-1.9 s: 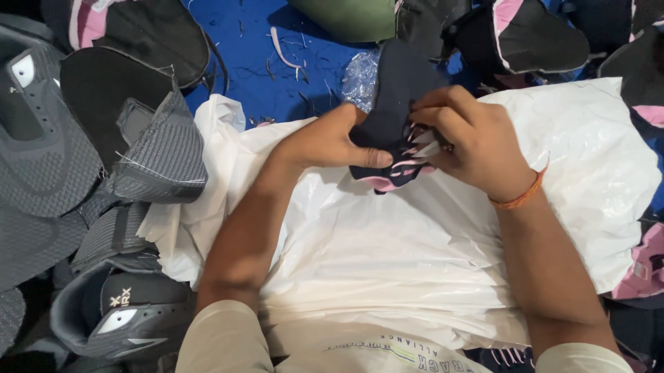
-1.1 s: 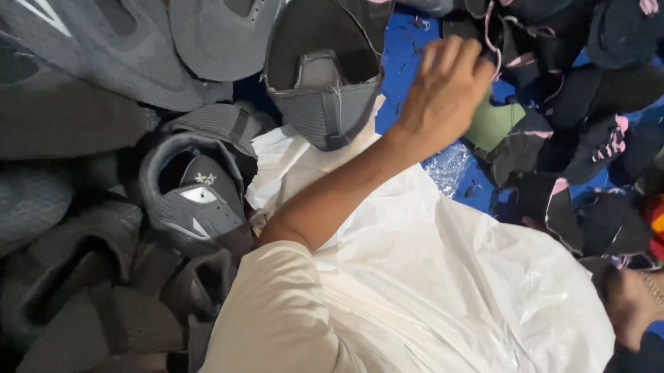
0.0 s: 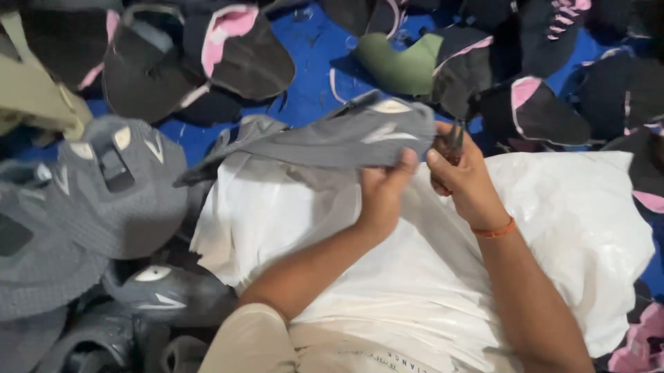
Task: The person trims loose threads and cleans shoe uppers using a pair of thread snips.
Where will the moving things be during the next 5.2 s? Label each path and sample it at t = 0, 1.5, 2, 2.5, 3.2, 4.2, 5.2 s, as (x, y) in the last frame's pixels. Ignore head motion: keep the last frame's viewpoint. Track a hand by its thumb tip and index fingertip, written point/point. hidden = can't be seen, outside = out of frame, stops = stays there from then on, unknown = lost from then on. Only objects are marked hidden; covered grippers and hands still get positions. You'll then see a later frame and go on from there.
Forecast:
grey knit shoe upper: (327, 140) (16, 276) (156, 120) (178, 104) stops
navy shoe upper with pink laces: (244, 52) (244, 52) (244, 52) (244, 52) (283, 58) (467, 138) (473, 139)
metal thread snips: (449, 153) (510, 144) (513, 149) (510, 153) (510, 155) (564, 153) (524, 165)
left hand: (406, 148)/(402, 133) (72, 165)/(64, 178) (260, 133)/(251, 123) (267, 141)/(260, 125) (311, 72)/(296, 43) (433, 159)/(442, 132) (459, 172)/(460, 168)
right hand: (442, 149)/(432, 128) (484, 148)/(477, 147) (491, 151)/(485, 150) (491, 151)/(487, 148) (495, 140)/(487, 143) (519, 155)/(524, 149) (482, 168)/(489, 168)

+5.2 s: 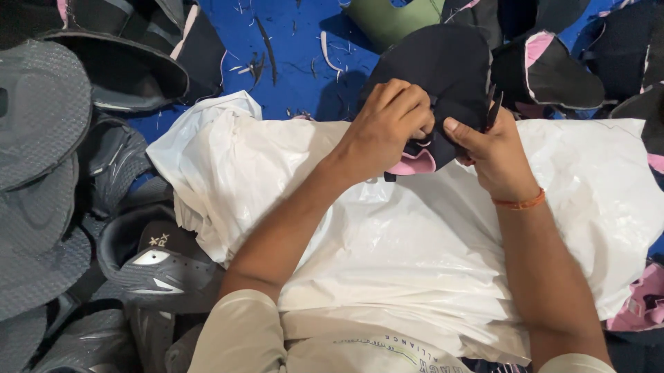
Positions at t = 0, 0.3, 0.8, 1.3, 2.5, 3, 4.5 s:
navy shoe upper with pink laces: (434, 95) (450, 90) (458, 81) (446, 82) (456, 82) (460, 79) (434, 108)
metal thread snips: (493, 112) (523, 102) (529, 106) (512, 112) (530, 119) (531, 121) (512, 138)
left hand: (424, 133)/(424, 128) (393, 122)/(396, 118) (403, 122)/(408, 104) (390, 103)/(386, 97) (410, 119)/(416, 104) (420, 132)/(428, 120) (405, 121)/(404, 101)
right hand: (448, 124)/(455, 122) (474, 112)/(476, 98) (479, 111)/(483, 90) (463, 116)/(467, 96) (479, 118)/(490, 85) (486, 121)/(500, 82) (468, 142)/(466, 129)

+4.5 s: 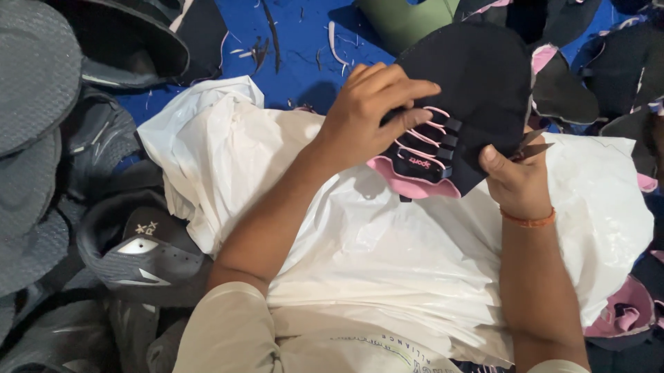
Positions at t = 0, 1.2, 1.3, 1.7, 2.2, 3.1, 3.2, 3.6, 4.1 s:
navy shoe upper with pink laces: (456, 109) (467, 101) (473, 102) (481, 102) (496, 103) (489, 111) (487, 111) (485, 113) (477, 115)
metal thread snips: (529, 147) (537, 144) (544, 140) (559, 137) (586, 137) (573, 145) (566, 148) (562, 150) (558, 149)
left hand: (428, 120)/(429, 99) (409, 112)/(406, 112) (411, 117)/(414, 114) (436, 143)/(439, 137) (427, 125)/(428, 112) (435, 118)/(429, 113) (440, 129)/(434, 124) (435, 122)/(436, 112) (435, 149)/(424, 137)
right hand: (484, 147)/(483, 133) (493, 140)/(498, 124) (498, 138)/(507, 113) (514, 138)/(527, 108) (541, 133)/(547, 93) (531, 139)/(544, 100) (528, 142)/(538, 104) (524, 148)/(535, 113) (516, 149)/(522, 119)

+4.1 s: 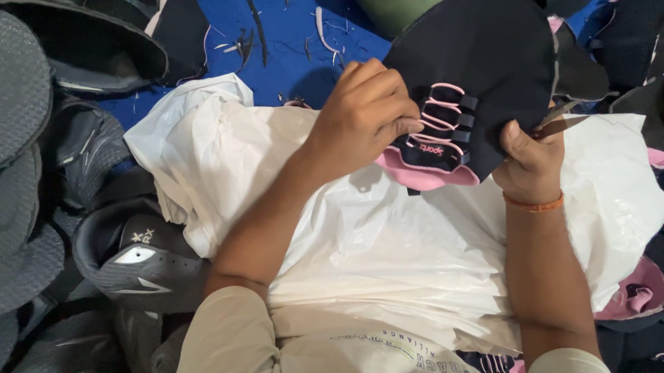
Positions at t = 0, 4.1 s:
navy shoe upper with pink laces: (467, 91) outside
left hand: (423, 133)/(411, 121) outside
right hand: (511, 125)/(517, 90) outside

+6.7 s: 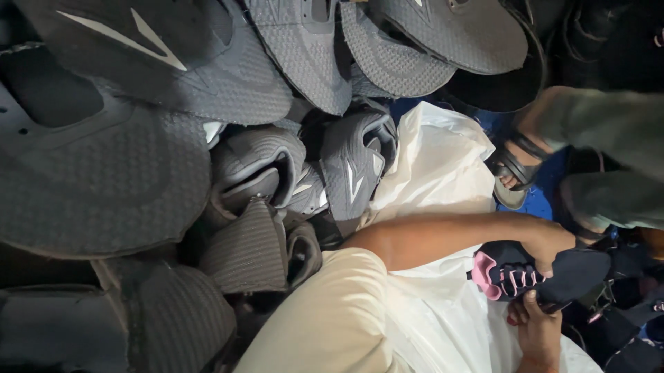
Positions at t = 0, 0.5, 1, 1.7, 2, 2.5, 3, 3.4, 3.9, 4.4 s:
navy shoe upper with pink laces: (539, 273) (528, 275) (534, 290) (581, 297) (561, 297) (565, 302) (558, 301) (556, 294) (551, 297) (554, 301)
metal thread snips: hidden hidden hidden hidden (576, 350) (590, 365) (572, 358) (580, 355) (569, 358) (574, 364)
left hand: (541, 276)/(554, 255) (531, 277)/(544, 267) (537, 284)/(538, 277) (568, 296)/(565, 274) (556, 289)/(560, 279) (559, 287)/(556, 278) (545, 286)/(552, 281) (553, 268)/(547, 263) (557, 273)/(547, 267) (550, 278)/(551, 265)
right hand: (528, 291)/(530, 294) (518, 292)/(522, 292) (519, 304)/(522, 300) (578, 339)/(593, 343) (550, 326)/(570, 311) (570, 335)/(574, 325) (557, 334)/(555, 327) (569, 339)/(563, 317) (553, 333)/(555, 319) (560, 338)/(561, 328)

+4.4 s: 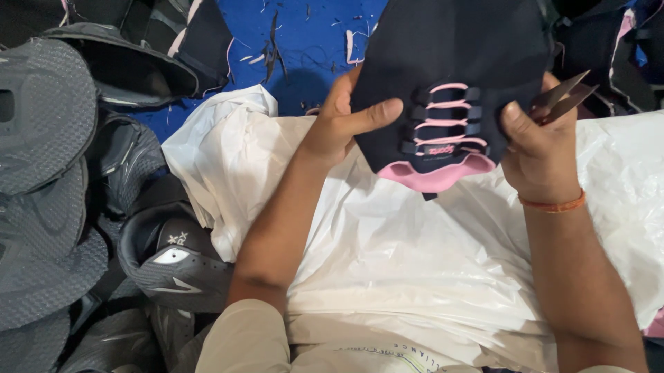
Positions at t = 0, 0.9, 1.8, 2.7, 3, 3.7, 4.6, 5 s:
navy shoe upper with pink laces: (448, 88) (441, 85) (459, 87) (482, 88) (481, 91) (473, 95) (461, 99) (499, 93)
metal thread snips: (558, 100) (544, 98) (542, 120) (582, 116) (581, 118) (580, 128) (558, 135) (603, 136)
left hand: (396, 109)/(400, 61) (377, 65)/(394, 65) (440, 142)/(438, 130) (415, 120)/(421, 102) (408, 136)/(428, 124) (406, 146)/(416, 143) (414, 136)/(429, 122) (389, 116)/(390, 112)
right hand: (504, 106)/(507, 74) (528, 93)/(506, 102) (484, 130)/(502, 97) (521, 124)/(534, 91) (522, 126)/(539, 90) (526, 133)/(543, 104) (506, 144)/(516, 111) (563, 117)/(572, 84)

